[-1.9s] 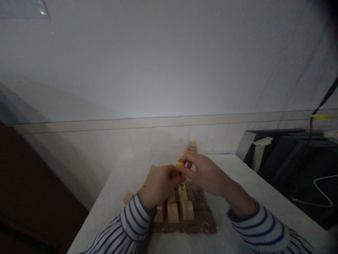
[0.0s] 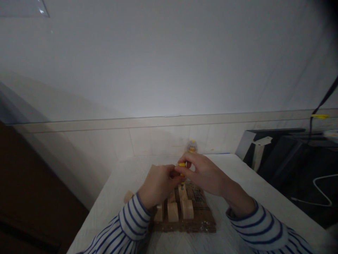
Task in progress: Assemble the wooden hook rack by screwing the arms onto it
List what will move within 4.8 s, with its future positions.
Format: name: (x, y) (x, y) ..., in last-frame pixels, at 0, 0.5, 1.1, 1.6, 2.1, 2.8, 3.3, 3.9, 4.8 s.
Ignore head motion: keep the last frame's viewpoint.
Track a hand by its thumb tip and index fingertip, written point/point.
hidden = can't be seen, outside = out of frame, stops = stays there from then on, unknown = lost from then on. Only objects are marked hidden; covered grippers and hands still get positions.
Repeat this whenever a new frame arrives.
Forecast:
small yellow and black screwdriver: (182, 173) (181, 173) (180, 173) (180, 167) (178, 161) (178, 159) (177, 158) (179, 160) (178, 160)
left hand: (183, 177)/(181, 178) (183, 177)/(181, 182) (180, 176)/(183, 178) (178, 172)/(182, 177) (179, 167)/(183, 172) (180, 167)/(181, 171) (179, 164)/(182, 169) (178, 166)/(181, 171) (178, 167)/(180, 171)
right hand: (177, 167)/(180, 169) (181, 167)/(174, 165) (178, 165)/(175, 164) (177, 162)/(176, 161) (173, 159)/(175, 158) (176, 155)/(170, 153) (177, 154)/(168, 152) (176, 156)/(175, 157) (177, 155)/(171, 155)

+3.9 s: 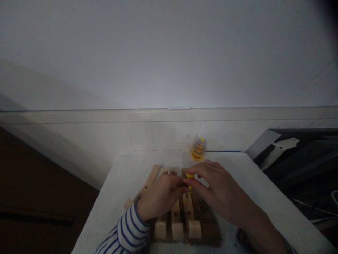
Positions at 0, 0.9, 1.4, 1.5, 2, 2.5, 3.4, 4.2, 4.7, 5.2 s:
right hand: (187, 180)/(186, 180) (189, 180)/(181, 177) (186, 182)/(182, 178) (186, 182)/(183, 178) (189, 183)/(179, 178) (188, 180)/(180, 180) (187, 183)/(184, 181) (190, 182)/(182, 178) (185, 184)/(186, 183) (183, 186)/(179, 178)

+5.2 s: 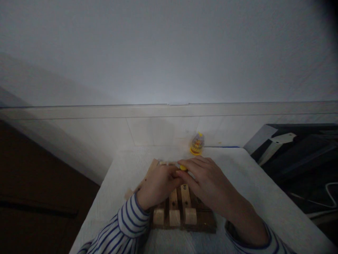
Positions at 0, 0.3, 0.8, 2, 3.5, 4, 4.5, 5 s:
left hand: (184, 177)/(183, 182) (184, 178)/(186, 184) (185, 179)/(186, 183) (187, 178)/(184, 185) (187, 181)/(185, 187) (187, 182)/(190, 185) (186, 181)/(191, 183) (186, 181)/(185, 187)
right hand: (179, 174)/(176, 167) (181, 172)/(174, 165) (179, 171)/(177, 169) (185, 171)/(177, 164) (185, 172)/(178, 160) (186, 173)/(178, 169) (185, 173)/(180, 171) (185, 173)/(178, 167)

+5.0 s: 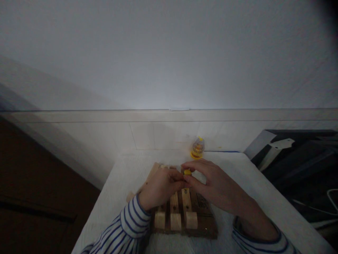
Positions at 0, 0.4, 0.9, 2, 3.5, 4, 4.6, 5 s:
right hand: (186, 175)/(179, 169) (188, 175)/(179, 172) (186, 176)/(184, 175) (187, 175)/(178, 172) (186, 176)/(176, 173) (184, 177)/(180, 175) (183, 176)/(181, 176) (184, 175)/(179, 167)

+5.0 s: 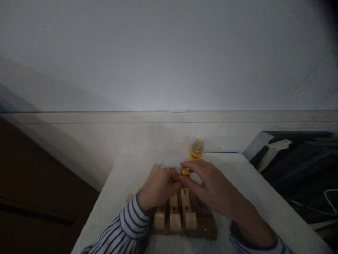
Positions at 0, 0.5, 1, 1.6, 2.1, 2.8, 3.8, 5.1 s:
left hand: (185, 182)/(182, 189) (186, 183)/(185, 188) (187, 183)/(190, 188) (186, 185)/(183, 189) (187, 186)/(186, 191) (188, 186)/(188, 183) (187, 185)/(192, 189) (187, 185)/(187, 189)
right hand: (183, 176)/(179, 168) (185, 175)/(176, 174) (184, 175)/(181, 175) (182, 177)/(179, 174) (186, 177)/(178, 174) (186, 175)/(186, 176) (187, 176)/(187, 176) (188, 176)/(181, 176)

